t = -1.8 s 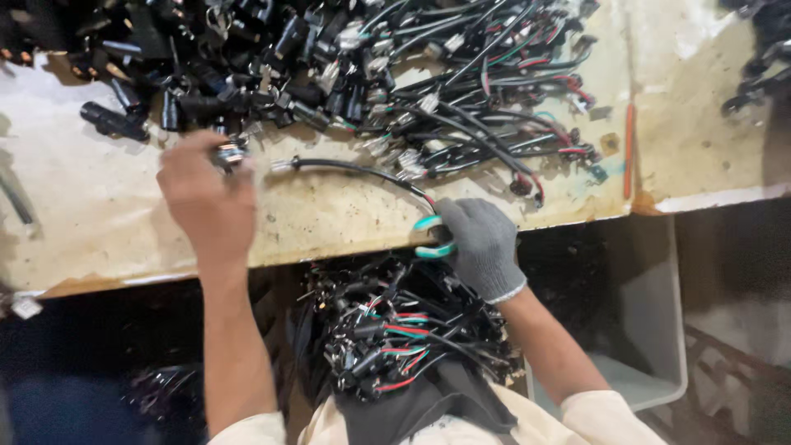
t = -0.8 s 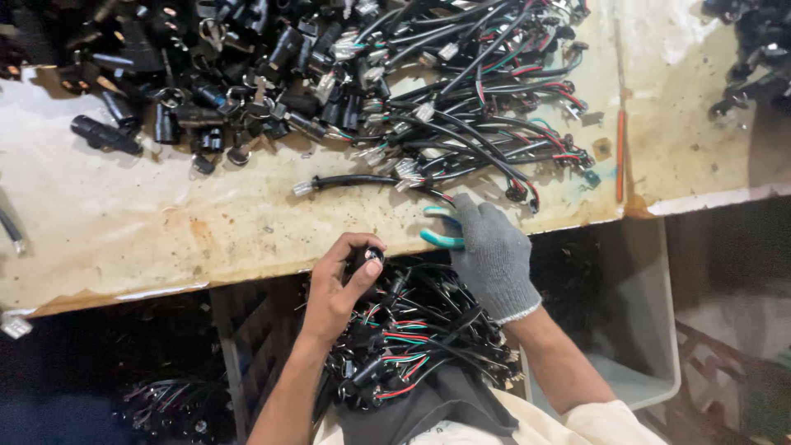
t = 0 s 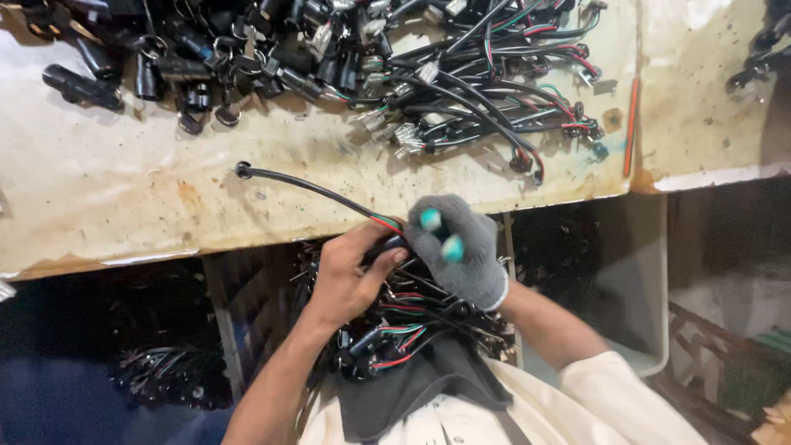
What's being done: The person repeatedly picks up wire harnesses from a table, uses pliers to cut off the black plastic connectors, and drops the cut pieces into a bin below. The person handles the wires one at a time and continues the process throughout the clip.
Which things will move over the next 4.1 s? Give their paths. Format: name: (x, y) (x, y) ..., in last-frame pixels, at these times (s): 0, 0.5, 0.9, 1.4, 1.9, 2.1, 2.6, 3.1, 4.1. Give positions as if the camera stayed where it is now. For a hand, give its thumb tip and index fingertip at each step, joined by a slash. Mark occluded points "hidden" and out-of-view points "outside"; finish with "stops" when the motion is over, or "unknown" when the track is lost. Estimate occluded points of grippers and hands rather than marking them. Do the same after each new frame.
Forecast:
teal-handled pliers: (439, 235) (504, 185) (537, 183) (461, 211) (465, 235) (430, 264) (606, 243) (502, 147) (475, 198)
black wire harness: (324, 193) (357, 228) (447, 354) hidden hidden hidden hidden hidden hidden
black wire harness: (470, 109) (470, 109) (470, 109) (458, 132) (453, 167) (426, 168) (407, 170) (403, 196) (462, 335)
black wire harness: hidden hidden hidden hidden (464, 145) (464, 145) (464, 145) (441, 141) (407, 135)
black ignition lock barrel: (384, 248) (407, 291) hidden hidden hidden hidden hidden hidden hidden
black ignition lock barrel: hidden hidden hidden (292, 142) (379, 243) (385, 243) (384, 256) (378, 284) (398, 364)
left hand: (400, 252)/(395, 230) (420, 301)/(419, 236) (375, 291)/(391, 275) (301, 158)/(292, 120) (399, 254)/(398, 223) (404, 248)/(395, 218) (400, 268)/(402, 239) (389, 290)/(410, 225) (305, 96)/(306, 60)
right hand: (416, 223)/(423, 212) (467, 215)/(469, 201) (525, 180)/(542, 165) (470, 213)/(480, 194) (432, 235)/(428, 221) (421, 245)/(416, 231) (549, 242)/(531, 243) (457, 156)/(458, 152) (469, 198)/(479, 168)

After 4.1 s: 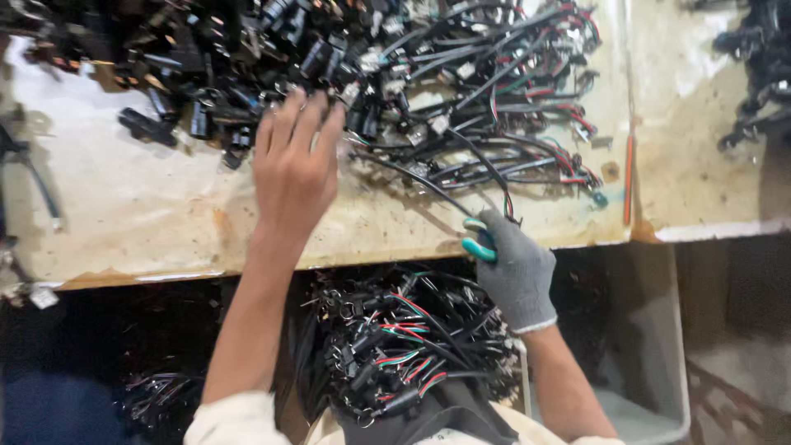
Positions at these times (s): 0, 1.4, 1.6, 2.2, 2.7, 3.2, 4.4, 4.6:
teal-handled pliers: (482, 240) (456, 263) (591, 276) (521, 224) (475, 244) (499, 257) (465, 159) (524, 175)
black wire harness: (420, 180) (330, 230) (342, 289) (473, 338) hidden hidden hidden hidden
black wire harness: (482, 158) (482, 158) (482, 158) (482, 158) (464, 158) (448, 181) (488, 332) hidden
black ignition lock barrel: hidden (387, 271) (391, 284) (366, 315) hidden hidden hidden hidden
black ignition lock barrel: hidden (295, 140) (295, 140) (295, 140) (300, 131) (400, 272) (421, 290) hidden
left hand: (333, 144)/(337, 115) (400, 270)/(404, 250) (405, 287)/(410, 267) (377, 343)/(398, 325) (306, 141)/(289, 107) (412, 282)/(414, 257) (431, 334)/(459, 295) (383, 359)/(388, 347)
right hand: (476, 240)/(486, 213) (425, 270)/(426, 252) (522, 268)/(518, 274) (512, 225)/(523, 203) (478, 247)/(480, 228) (471, 259)/(472, 253) (439, 176)/(444, 167) (544, 176)/(535, 148)

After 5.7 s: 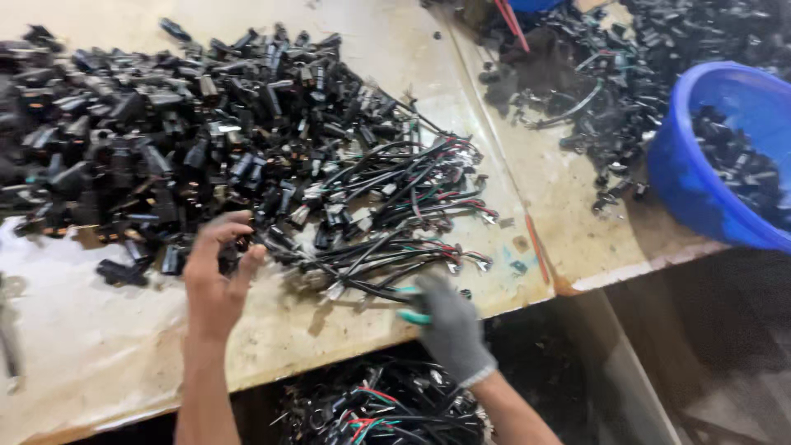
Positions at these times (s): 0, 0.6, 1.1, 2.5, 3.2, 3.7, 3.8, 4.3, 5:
teal-handled pliers: (415, 305) (461, 299) (455, 298) (346, 263) (407, 305) (309, 391) (320, 382) (380, 344) (391, 412)
black wire harness: (381, 293) (391, 296) (394, 297) (487, 389) hidden hidden hidden hidden hidden
black wire harness: hidden hidden hidden (300, 334) (300, 334) (289, 304) (286, 306) (339, 286) (308, 352)
bunch of black wire harnesses: hidden hidden (383, 254) (386, 253) (368, 284) stops
black ignition lock barrel: (235, 248) (341, 334) (348, 329) hidden hidden hidden hidden hidden hidden
black ignition lock barrel: hidden hidden hidden hidden hidden (246, 224) (231, 263) (292, 334) (343, 374)
left hand: (257, 253)/(242, 237) (356, 331)/(357, 338) (357, 332)/(362, 321) (432, 441)/(472, 398) (287, 217)/(265, 186) (262, 228)/(248, 201) (242, 276)/(229, 244) (293, 323)/(302, 321) (368, 376)/(374, 356)
right hand: (422, 308)/(424, 283) (466, 306)/(467, 285) (452, 295)/(460, 284) (356, 273)/(353, 250) (408, 308)/(403, 286) (340, 388)/(308, 355) (353, 379)/(316, 346) (387, 340)/(387, 323) (389, 400)/(378, 384)

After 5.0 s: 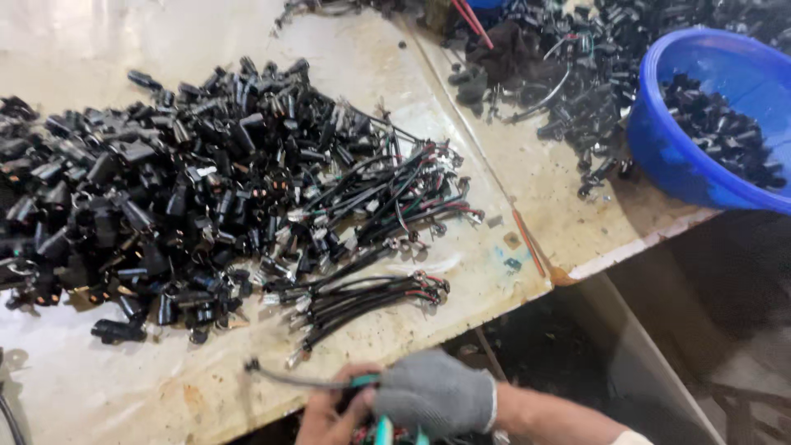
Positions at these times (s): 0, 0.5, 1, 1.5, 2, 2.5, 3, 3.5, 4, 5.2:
teal-handled pliers: (400, 430) (495, 379) (460, 263) (403, 364) (398, 333) (435, 418) (479, 339) (378, 258) (397, 265) (428, 316)
black wire harness: (309, 382) (327, 408) outside outside outside hidden hidden hidden hidden hidden
black wire harness: hidden hidden hidden (354, 310) (362, 306) (363, 333) (330, 342) (357, 361) hidden hidden
black wire harness: hidden hidden hidden hidden hidden hidden hidden hidden (348, 277) (330, 311)
black ignition lock barrel: (352, 396) (376, 420) outside hidden hidden hidden hidden hidden hidden hidden
black ignition lock barrel: hidden hidden hidden hidden hidden (368, 396) (367, 409) outside hidden hidden
left hand: (377, 394)/(381, 373) (394, 414)/(389, 387) outside (236, 306)/(225, 285) (281, 289)/(281, 257) (374, 395)/(383, 376) (380, 413)/(377, 387) outside/(387, 390) outside (349, 401)/(357, 376)
right hand: (398, 417)/(384, 404) (460, 396)/(462, 388) (446, 270)/(449, 259) (413, 346)/(403, 335) (403, 336)/(396, 311) (403, 402)/(402, 386) (439, 357)/(446, 358) (356, 292)/(353, 284) (390, 269)/(394, 256) (400, 342)/(396, 332)

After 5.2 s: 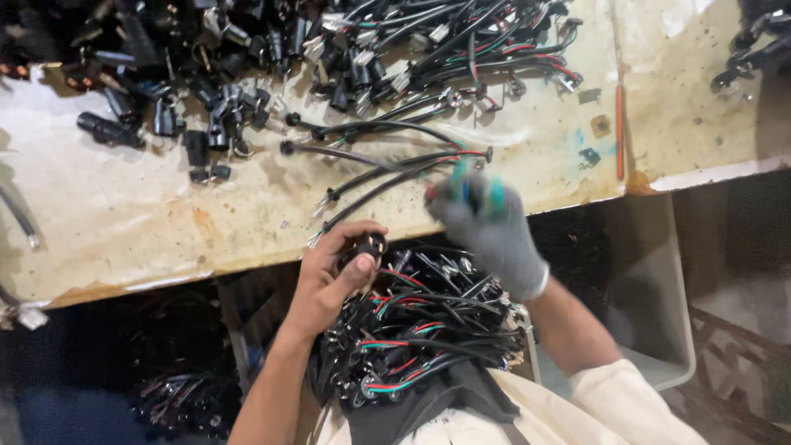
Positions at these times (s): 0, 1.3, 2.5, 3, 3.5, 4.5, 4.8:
teal-handled pliers: (476, 189) (485, 197) (464, 220) (502, 185) (471, 250) (562, 203) (481, 191)
black wire harness: (361, 158) (307, 275) hidden hidden hidden hidden hidden
black wire harness: (389, 166) (389, 166) (387, 164) (389, 165) (344, 198) hidden hidden
black ignition lock barrel: (195, 148) (195, 148) (186, 160) (390, 251) (395, 264) hidden hidden
left hand: (371, 260)/(380, 236) (405, 300)/(404, 247) (197, 161)/(168, 152) (397, 265)/(407, 237) (414, 273)/(408, 244) (422, 318)/(459, 270) (380, 321)/(385, 286)
right hand: (435, 211)/(433, 199) (456, 209)/(452, 208) (462, 213)/(470, 190) (461, 211)/(462, 193) (426, 278)/(423, 257) (494, 205)/(502, 195) (463, 189)/(476, 171)

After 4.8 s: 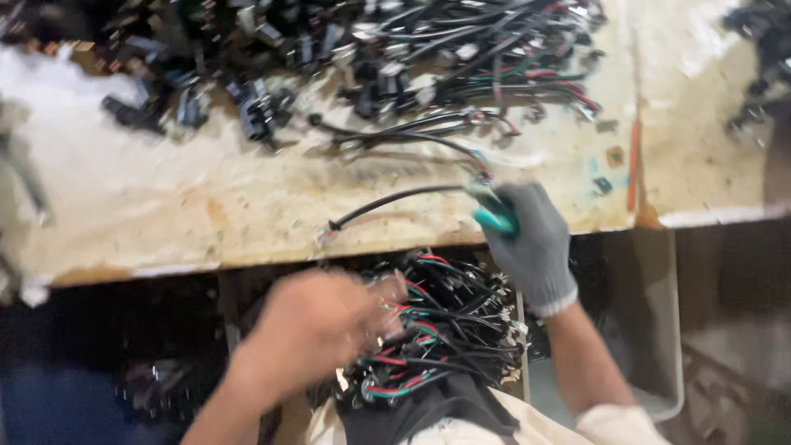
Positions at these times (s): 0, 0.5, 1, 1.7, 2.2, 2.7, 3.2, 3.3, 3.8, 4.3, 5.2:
teal-handled pliers: (494, 210) (447, 218) (506, 250) (578, 277) (466, 188) (477, 203) (495, 192) (514, 187) (456, 292) (591, 265) (452, 148)
black wire harness: (398, 197) (384, 207) (407, 185) (361, 241) (468, 340) hidden hidden hidden hidden hidden hidden
black wire harness: (414, 137) (414, 137) (414, 137) (414, 137) (409, 132) (436, 130) (430, 137) (441, 141) (334, 240) (338, 270) hidden
black ignition lock barrel: hidden (235, 141) (393, 258) (407, 283) hidden hidden hidden hidden hidden hidden hidden
black ignition lock barrel: hidden hidden (221, 115) (221, 115) (221, 115) (275, 175) (299, 217) (365, 261) (406, 276) (424, 292) hidden
black ignition lock barrel: hidden hidden (263, 100) (263, 100) (263, 100) (236, 120) (244, 111) (244, 111) (244, 111) (244, 111) (239, 118)
left hand: (384, 330)/(392, 295) (248, 158)/(220, 130) (403, 260)/(415, 243) (426, 285)/(429, 257) (377, 313)/(382, 279) (272, 183)/(255, 148) (337, 227)/(311, 199) (404, 269)/(375, 232) (425, 286)/(428, 257) (438, 295)/(442, 267) (288, 148)/(253, 99)
right hand: (476, 206)/(492, 190) (461, 234)/(463, 207) (467, 246)/(471, 222) (522, 291)/(527, 274) (476, 185)/(473, 156) (489, 209)/(489, 182) (499, 203)/(504, 178) (506, 194)/(510, 173) (435, 278)/(438, 261) (533, 277)/(537, 266) (468, 156)/(463, 129)

